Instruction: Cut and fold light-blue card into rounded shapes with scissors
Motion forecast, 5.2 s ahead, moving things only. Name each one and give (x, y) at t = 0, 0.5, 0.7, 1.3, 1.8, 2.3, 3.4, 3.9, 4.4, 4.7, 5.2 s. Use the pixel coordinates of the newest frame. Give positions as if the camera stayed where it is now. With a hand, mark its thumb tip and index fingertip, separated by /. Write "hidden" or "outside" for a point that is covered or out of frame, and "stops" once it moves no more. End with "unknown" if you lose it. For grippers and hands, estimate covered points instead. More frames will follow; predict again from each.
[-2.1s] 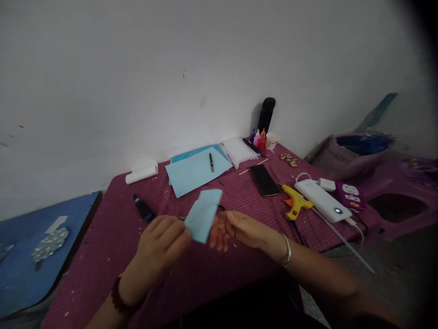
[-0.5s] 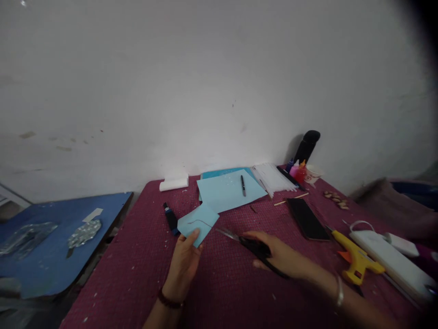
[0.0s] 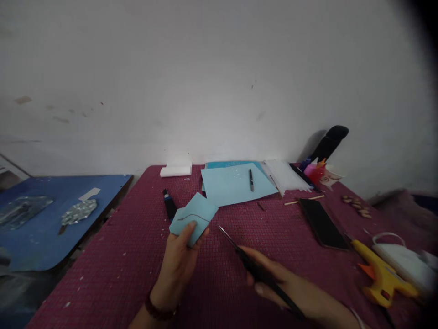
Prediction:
folded light-blue card: (194, 218) (208, 227) (208, 227) (208, 226) (209, 228) (213, 226) (213, 228) (213, 228) (211, 228) (208, 228) (213, 231)
left hand: (197, 221)/(191, 215) (218, 231)/(214, 227) (217, 233)/(214, 230) (219, 233)/(216, 230) (219, 234)/(217, 231) (215, 229)/(215, 230) (221, 235)/(221, 235) (215, 230)/(217, 232) (214, 229)/(215, 229) (212, 228)/(214, 228) (216, 232)/(219, 234)
right hand: (256, 292)/(239, 248) (249, 285)/(235, 254) (250, 286)/(236, 259) (249, 287)/(235, 257) (250, 286)/(237, 259) (254, 286)/(240, 257) (256, 288)/(242, 262) (256, 287)/(243, 264) (256, 289)/(243, 267) (255, 292)/(243, 268) (257, 292)/(242, 277)

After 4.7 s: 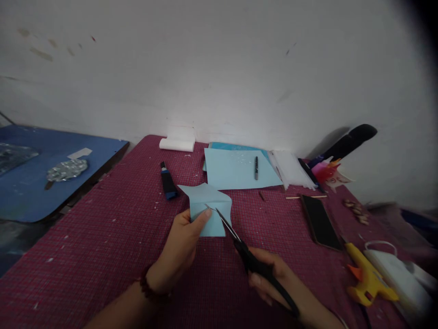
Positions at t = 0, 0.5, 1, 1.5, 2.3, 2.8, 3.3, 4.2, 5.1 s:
folded light-blue card: (208, 210) (212, 214) (217, 220) (218, 222) (219, 228) (219, 230) (219, 230) (225, 236) (227, 241)
left hand: (213, 211)/(214, 211) (217, 215)/(218, 217) (223, 223)/(219, 236) (225, 227)/(220, 240) (218, 221)/(221, 236) (220, 222)/(222, 238) (222, 224)/(220, 230) (225, 221)/(220, 240) (226, 219)/(215, 242)
right hand: (248, 279)/(236, 253) (253, 282)/(236, 263) (254, 278)/(240, 269) (252, 279)/(238, 270) (257, 282)/(241, 257) (258, 284)/(239, 262) (253, 285)/(239, 257) (254, 281)/(240, 268) (254, 281)/(241, 267)

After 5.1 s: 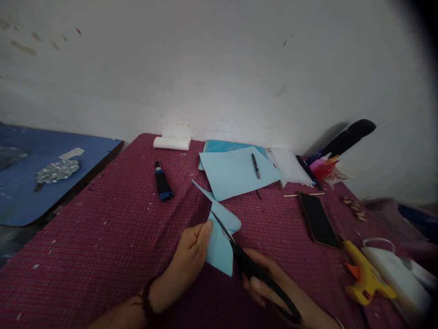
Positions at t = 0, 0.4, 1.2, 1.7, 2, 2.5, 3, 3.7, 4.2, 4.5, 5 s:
folded light-blue card: (220, 243) (219, 246) (215, 250) (209, 252) (208, 252) (207, 253) (211, 219) (206, 204) (213, 216) (226, 229) (213, 218)
black-handled scissors: (244, 260) (245, 260) (245, 262) (245, 263) (245, 264) (244, 261) (265, 234) (284, 236) (236, 289) stops
left hand: (219, 220)/(208, 244) (219, 220)/(208, 244) (217, 220)/(207, 245) (216, 225)/(210, 246) (215, 227)/(208, 247) (215, 227)/(209, 245) (209, 221)/(208, 218) (199, 206)/(200, 206) (205, 222)/(211, 214) (217, 238)/(223, 228) (206, 212)/(208, 204)
right hand: (249, 285)/(236, 269) (252, 284)/(237, 259) (255, 288)/(235, 265) (255, 290)/(234, 268) (256, 290)/(234, 268) (253, 285)/(235, 267) (262, 252)/(255, 228) (288, 254)/(280, 226) (254, 290)/(239, 263) (229, 237)/(223, 232) (226, 235)/(228, 237)

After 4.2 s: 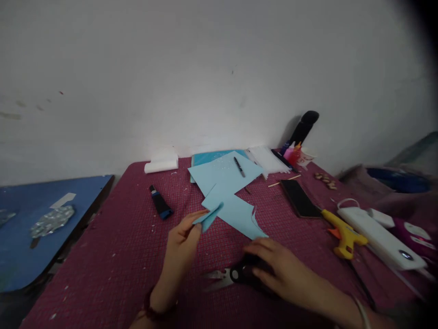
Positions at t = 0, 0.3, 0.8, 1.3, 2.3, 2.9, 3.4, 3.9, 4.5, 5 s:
folded light-blue card: (209, 217) (221, 224) (209, 219) (225, 227) (223, 237) (228, 229) (229, 232) (229, 233) (230, 235) (220, 226)
left hand: (203, 223)/(206, 215) (216, 234)/(218, 224) (202, 215)/(203, 209) (220, 225)/(222, 220) (218, 225)/(211, 219) (212, 225)/(216, 229) (229, 246)/(226, 235) (226, 246)/(227, 237) (224, 238)/(225, 234) (219, 230)/(219, 226)
right hand: (256, 269)/(240, 251) (223, 228)/(219, 227) (223, 229)/(226, 231) (239, 215)/(233, 222) (221, 233)/(219, 225) (230, 221)/(229, 227) (227, 225)/(226, 228) (227, 226)/(226, 229) (226, 225)/(226, 230) (222, 241)/(218, 214)

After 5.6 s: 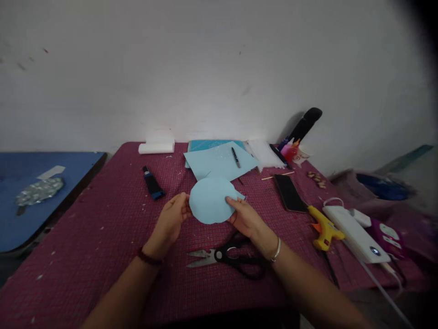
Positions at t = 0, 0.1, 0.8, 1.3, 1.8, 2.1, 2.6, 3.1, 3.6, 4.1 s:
folded light-blue card: (213, 200) (213, 200) (210, 205) (216, 206) (212, 215) (211, 216) (209, 218) (213, 207) stops
left hand: (188, 194)/(192, 201) (185, 192)/(193, 201) (200, 206)/(199, 203) (207, 213)/(207, 207) (207, 211)/(204, 212) (199, 204)/(196, 206) (207, 212)/(207, 207) (207, 210)/(209, 207) (211, 217)/(211, 211) (208, 216)/(204, 225)
right hand: (226, 199)/(222, 194) (226, 198)/(222, 194) (223, 202)/(225, 204) (221, 204)/(221, 204) (220, 206)/(222, 212) (216, 210)/(222, 214) (223, 211)/(218, 199) (216, 213)/(218, 215) (216, 215)/(217, 207) (216, 216)/(218, 218)

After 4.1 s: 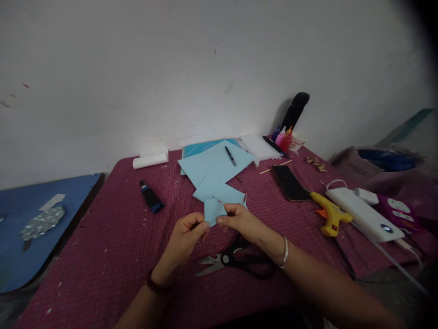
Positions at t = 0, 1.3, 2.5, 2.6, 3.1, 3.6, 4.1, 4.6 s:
folded light-blue card: (214, 211) (201, 210) (196, 227) (196, 228) stops
black-handled scissors: (233, 260) (250, 224) (224, 231) (224, 232) (222, 233) (222, 235) stops
left hand: (208, 222)/(205, 231) (189, 210)/(191, 211) (196, 209)/(195, 215) (196, 209)/(195, 214) (196, 210)/(194, 218) stops
right hand: (215, 221)/(218, 222) (256, 248)/(239, 217) (227, 243)/(216, 231) (226, 243)/(216, 230) (225, 246)/(214, 232) (225, 248)/(215, 233) (225, 246)/(215, 233) (227, 250)/(217, 236)

